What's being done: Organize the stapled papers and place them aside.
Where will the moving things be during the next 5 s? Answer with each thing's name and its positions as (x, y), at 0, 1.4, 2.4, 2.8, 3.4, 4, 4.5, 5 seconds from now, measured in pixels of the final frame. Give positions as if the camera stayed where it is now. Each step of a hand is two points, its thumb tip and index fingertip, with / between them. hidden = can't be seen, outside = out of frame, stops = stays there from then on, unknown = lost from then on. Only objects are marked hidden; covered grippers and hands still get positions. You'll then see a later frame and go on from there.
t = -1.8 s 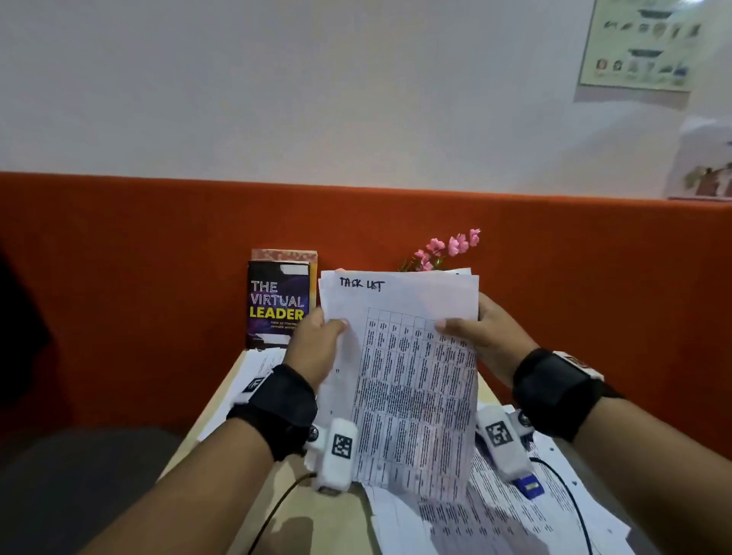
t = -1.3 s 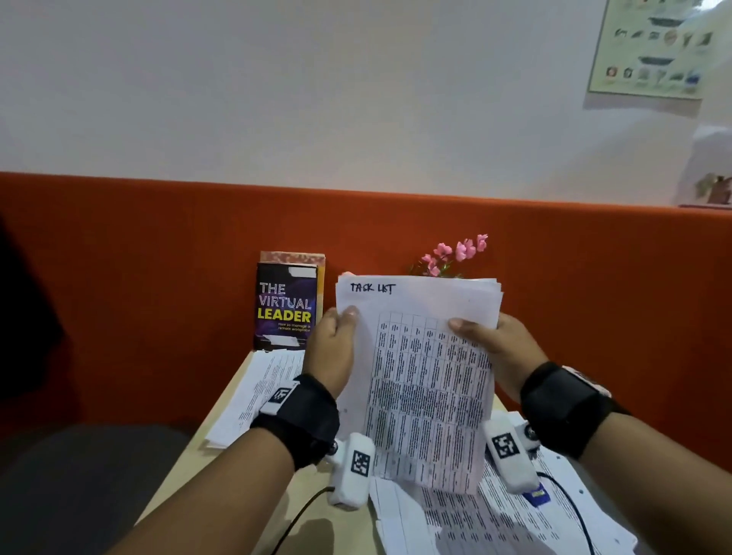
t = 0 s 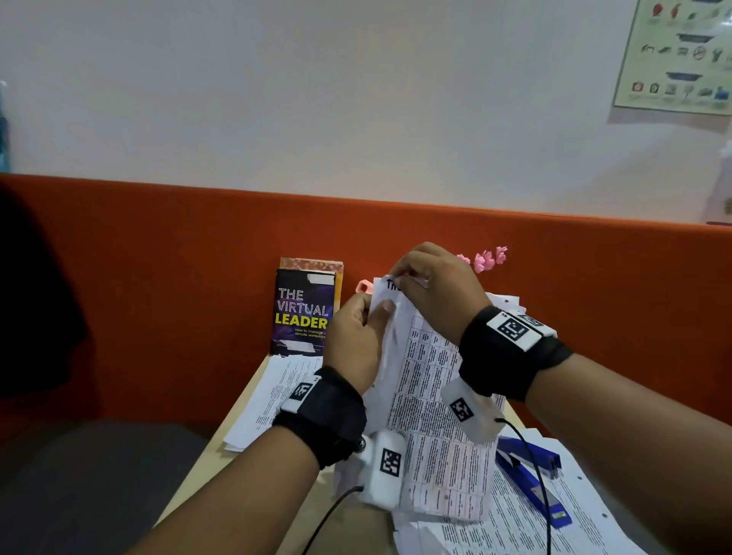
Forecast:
blue stapler: (531, 477) (531, 477) (531, 477) (531, 477) (516, 412) (446, 247) (431, 256) (460, 311)
paper set headed TASK LIST: (432, 400) (416, 410) (428, 397) (378, 385) (397, 396) (426, 418) (429, 428) (355, 385)
left hand: (389, 298)/(374, 326) (381, 285)/(392, 295) (373, 321)/(372, 327) (324, 323)/(320, 333) (340, 336)/(335, 348) (389, 356)/(382, 362) (409, 377)/(389, 368) (291, 342)/(288, 342)
right hand: (401, 276)/(393, 280) (387, 274)/(373, 256) (405, 271)/(410, 281) (489, 384)/(513, 398) (506, 407)/(519, 396) (445, 205)/(436, 239) (439, 211)/(438, 259) (472, 274)/(467, 296)

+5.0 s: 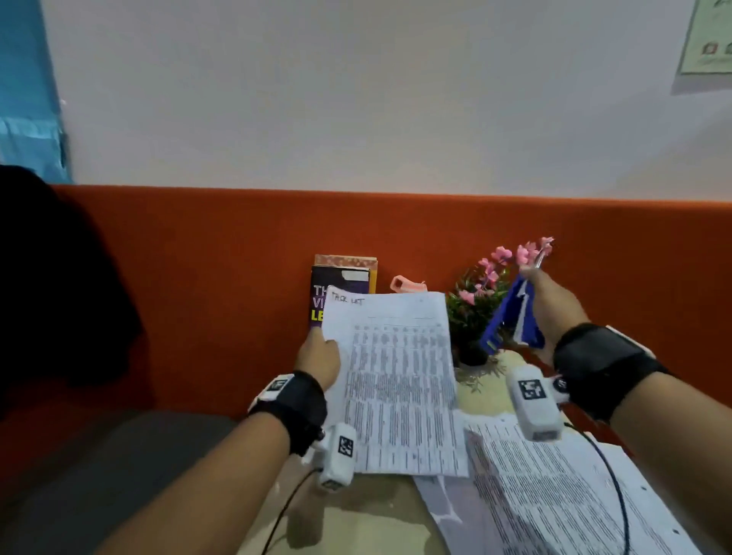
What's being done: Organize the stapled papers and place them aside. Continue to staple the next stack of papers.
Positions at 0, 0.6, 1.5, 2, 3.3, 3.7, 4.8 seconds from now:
blue stapler: (515, 311) (542, 456) (560, 455) (536, 476) (539, 500) (517, 489) (502, 469)
paper set headed TASK LIST: (393, 383) (351, 401) (346, 391) stops
paper set with printed table: (532, 492) (532, 492) (532, 492) (521, 534) (537, 532) (510, 520) (503, 513)
left hand: (328, 339)/(325, 339) (306, 373)/(300, 369) (454, 422)/(457, 421) (452, 423)/(445, 423) (451, 417)/(453, 422) (454, 419)/(446, 419) (419, 424)/(423, 424)
right hand: (518, 268)/(512, 291) (519, 431)/(531, 456) (526, 413)/(524, 437) (496, 432)/(511, 444) (500, 454)/(474, 444) (483, 450)/(463, 444) (471, 440)/(446, 408)

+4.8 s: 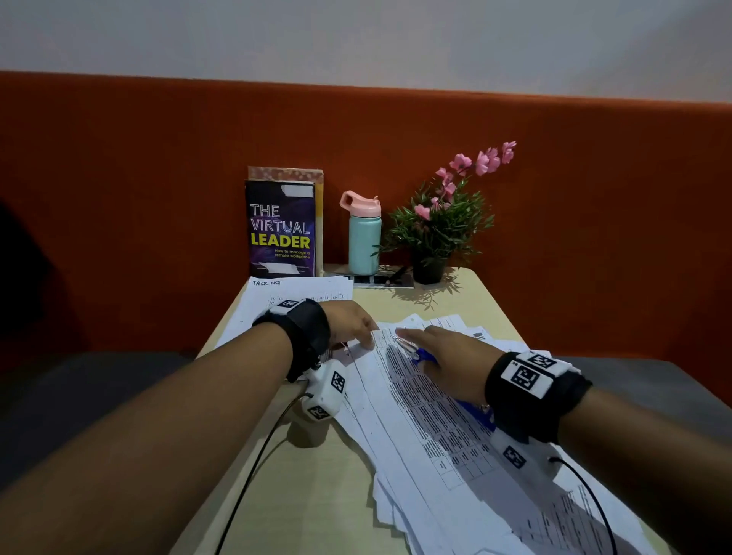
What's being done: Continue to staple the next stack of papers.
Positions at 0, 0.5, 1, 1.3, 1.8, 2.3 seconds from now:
blue stapler: (448, 383) (457, 404) (457, 411) (454, 409) (443, 388) (431, 367)
left hand: (370, 344)/(373, 344) (387, 351)/(385, 349) (378, 358)/(384, 351) (371, 355)/(378, 350) (371, 355)/(375, 351) (373, 322)/(377, 315)
right hand: (420, 355)/(396, 326) (419, 368)/(393, 353) (406, 368)/(379, 355) (407, 369)/(375, 351) (402, 360)/(370, 338) (404, 353)/(393, 304)

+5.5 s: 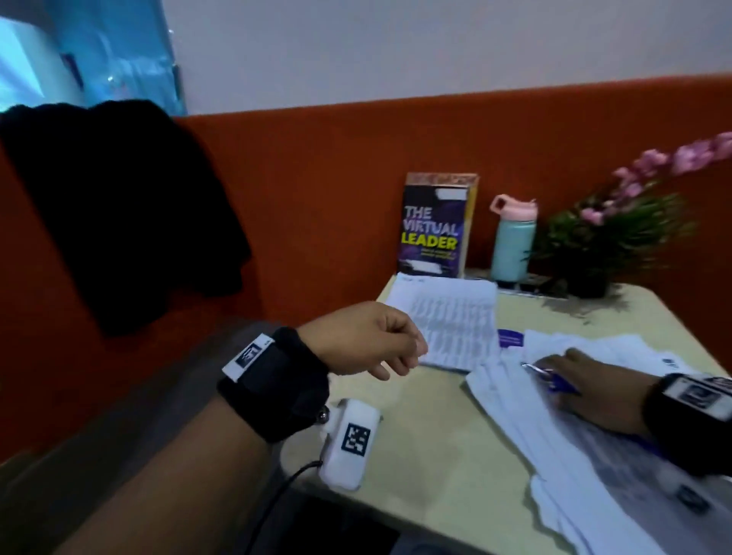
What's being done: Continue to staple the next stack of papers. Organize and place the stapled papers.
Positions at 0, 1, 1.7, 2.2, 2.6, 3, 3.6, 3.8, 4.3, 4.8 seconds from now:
blue stapler: hidden (684, 335) outside stops
paper set with printed table: hidden (603, 437) (564, 353) (584, 318) (597, 323) (607, 326) (605, 319) (603, 316) (601, 319) (608, 318)

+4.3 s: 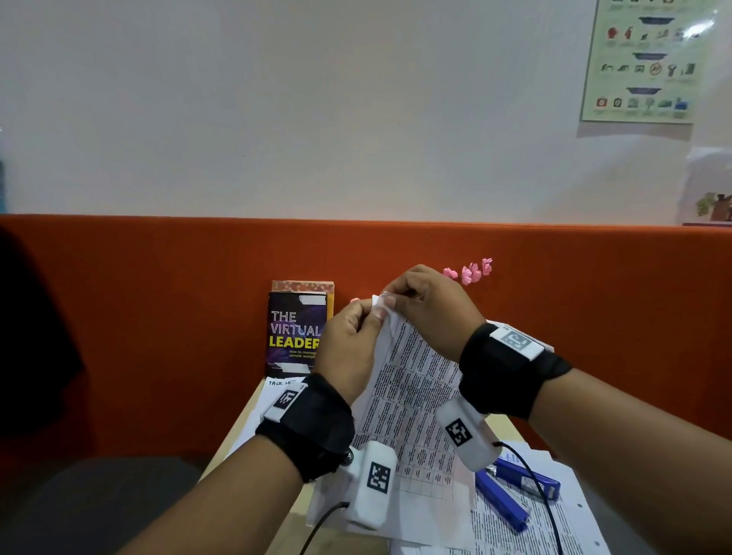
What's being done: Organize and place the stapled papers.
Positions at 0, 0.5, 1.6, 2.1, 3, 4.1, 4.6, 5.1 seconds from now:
blue stapler: (514, 489) (514, 489) (514, 489) (514, 489) (488, 487) (446, 283) (437, 284) (485, 380)
paper set with printed table: (409, 418) (410, 420) (409, 412) (407, 414) (360, 418) (452, 437) (457, 451) (317, 415)
left hand: (384, 305)/(395, 307) (378, 296)/(386, 313) (377, 320)/(375, 334) (365, 324)/(364, 345) (311, 346)/(310, 360) (400, 371)/(399, 374) (410, 373)/(402, 378) (265, 369)/(265, 371)
right hand: (386, 294)/(385, 300) (379, 291)/(369, 273) (380, 287)/(385, 294) (392, 300)/(405, 313) (463, 499)/(469, 451) (456, 248)/(451, 265) (438, 245)/(433, 264) (478, 338)/(481, 363)

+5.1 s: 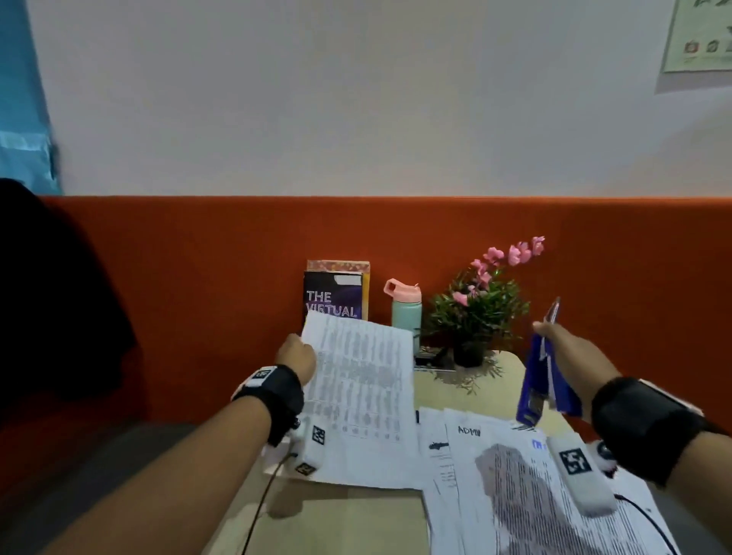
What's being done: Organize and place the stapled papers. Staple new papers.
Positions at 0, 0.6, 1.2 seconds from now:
blue stapler: (544, 372) (533, 427) (578, 428)
left hand: (301, 349)/(300, 350) (358, 350)/(350, 339) (501, 446)/(492, 413)
right hand: (532, 324)/(534, 351) (511, 391)/(517, 402) (577, 392)/(582, 389)

